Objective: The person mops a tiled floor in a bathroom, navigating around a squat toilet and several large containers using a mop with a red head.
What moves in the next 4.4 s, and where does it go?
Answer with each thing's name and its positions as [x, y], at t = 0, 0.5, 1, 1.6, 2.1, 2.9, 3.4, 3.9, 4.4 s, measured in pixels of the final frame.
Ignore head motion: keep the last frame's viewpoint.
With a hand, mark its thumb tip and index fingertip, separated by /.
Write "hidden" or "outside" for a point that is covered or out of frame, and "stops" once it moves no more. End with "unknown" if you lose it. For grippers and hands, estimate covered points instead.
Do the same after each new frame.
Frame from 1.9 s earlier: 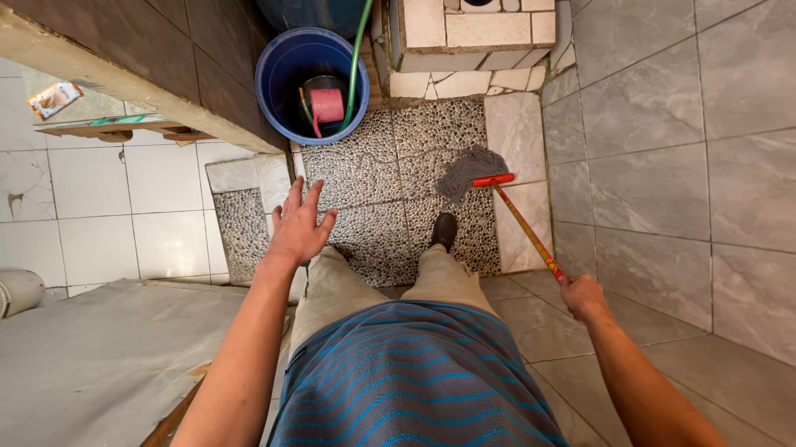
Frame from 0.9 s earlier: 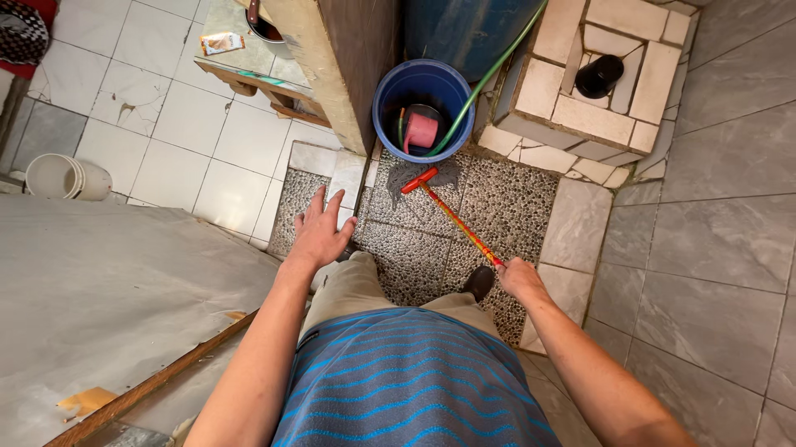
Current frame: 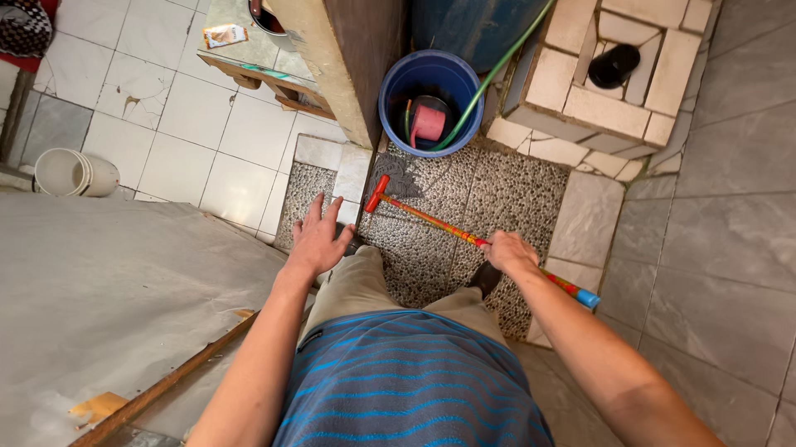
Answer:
red-headed string mop: [448, 227] [562, 269] [611, 303] [480, 240] [491, 248] [630, 299] [656, 248] [646, 272] [560, 235]
left hand: [351, 228]/[337, 196] [437, 221]/[432, 189] [497, 227]/[497, 192] [394, 239]/[384, 205] [368, 235]/[354, 206] [550, 224]/[548, 189] [594, 247]/[588, 208] [523, 227]/[513, 191] [470, 208]/[462, 174]
right hand: [481, 247]/[487, 248] [601, 334]/[603, 335] [638, 362]/[646, 371] [516, 282]/[523, 287] [537, 290]/[541, 290] [646, 350]/[637, 361] [662, 289]/[657, 301] [677, 335]/[676, 328] [600, 291]/[598, 286]

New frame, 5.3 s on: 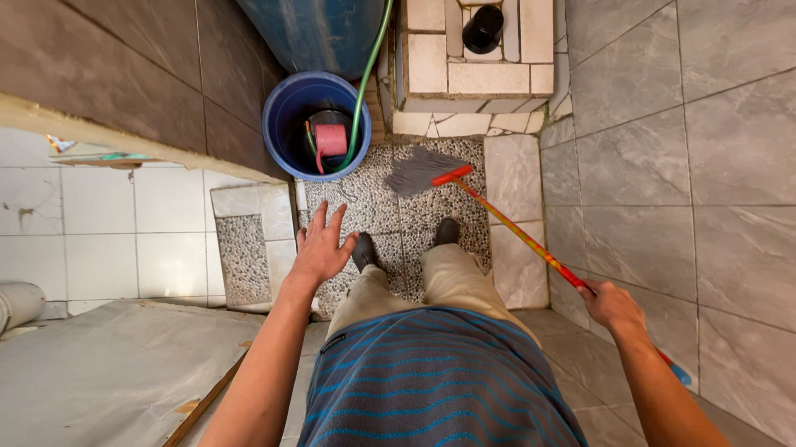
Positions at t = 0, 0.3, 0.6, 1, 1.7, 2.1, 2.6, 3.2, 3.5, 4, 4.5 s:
red-headed string mop: [520, 233] [562, 213] [556, 186] [513, 187] [530, 199] [510, 162] [560, 90] [485, 156] [486, 161] [504, 184] [472, 261]
left hand: [355, 235]/[341, 205] [394, 215]/[377, 186] [491, 200]/[466, 173] [481, 244]/[449, 224] [516, 346]/[479, 345] [551, 261]/[514, 263] [565, 184]/[525, 183] [569, 253]/[531, 268] [589, 285]/[555, 305] [584, 305]/[549, 321] [571, 368]/[535, 381]
right hand: [578, 288]/[581, 282] [622, 262]/[622, 256] [628, 219]/[628, 214] [571, 193]/[566, 190] [591, 176]/[576, 170] [565, 135]/[547, 129] [624, 56]/[606, 57] [527, 123]/[517, 123] [527, 114]/[516, 117] [554, 134]/[541, 134] [505, 226]/[497, 224]

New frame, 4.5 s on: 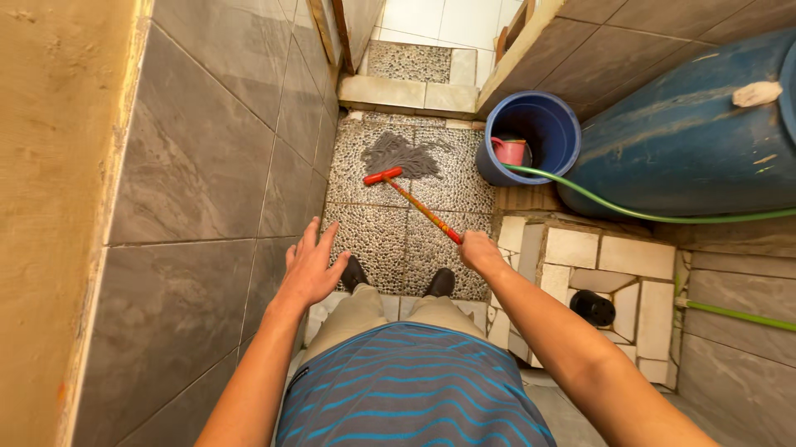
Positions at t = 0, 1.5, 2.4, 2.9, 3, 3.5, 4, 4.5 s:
red-headed string mop: [429, 214] [453, 158] [522, 295] [533, 298] [534, 291] [581, 313] [537, 332] [494, 306]
left hand: [347, 254]/[334, 222] [383, 220]/[354, 200] [390, 279]/[381, 244] [472, 316]/[465, 278] [487, 321]/[479, 284] [504, 338]/[497, 301] [486, 336]/[478, 299] [433, 342]/[421, 307]
right hand: [461, 247]/[460, 244] [512, 173]/[508, 167] [561, 345]/[562, 337] [559, 347]/[557, 343] [557, 337]/[556, 335] [616, 362]/[612, 351] [584, 370]/[579, 360] [529, 336]/[531, 329]

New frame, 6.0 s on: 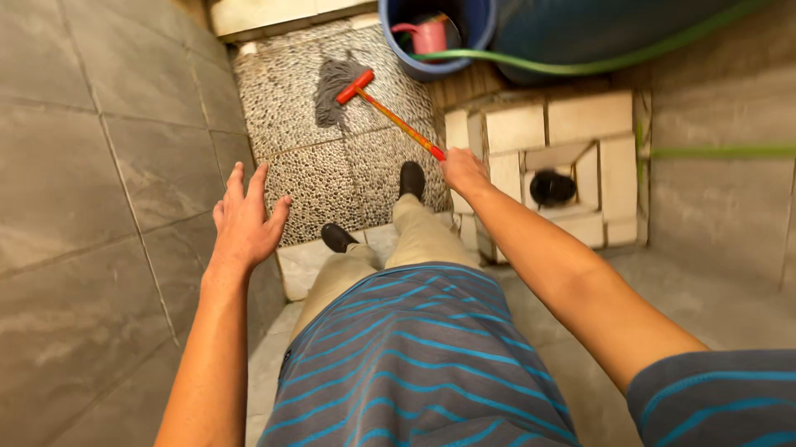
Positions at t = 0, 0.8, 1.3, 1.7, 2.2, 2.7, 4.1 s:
red-headed string mop: [407, 128] [301, 199] [323, 173] [369, 190] [445, 195] [496, 228] [517, 183]
left hand: [289, 199]/[263, 162] [247, 314]/[215, 310] [268, 278]/[234, 259] [340, 207]/[325, 176] [408, 197]/[410, 191] [396, 223]/[392, 212] [375, 111]/[319, 106]
right hand: [443, 165]/[445, 161] [350, 183]/[352, 176] [406, 153]/[393, 138] [477, 181]/[472, 160] [425, 212]/[435, 202] [519, 245]/[534, 233] [495, 192]/[490, 178]

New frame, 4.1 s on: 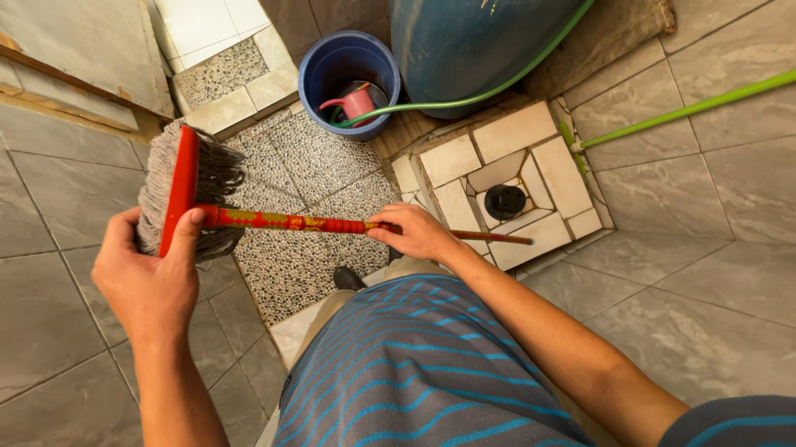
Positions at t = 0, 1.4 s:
red-headed string mop: [373, 227] [209, 194]
left hand: [196, 212]/[156, 218] [223, 206]/[182, 171]
right hand: [372, 236]/[370, 225] [212, 217]/[167, 168]

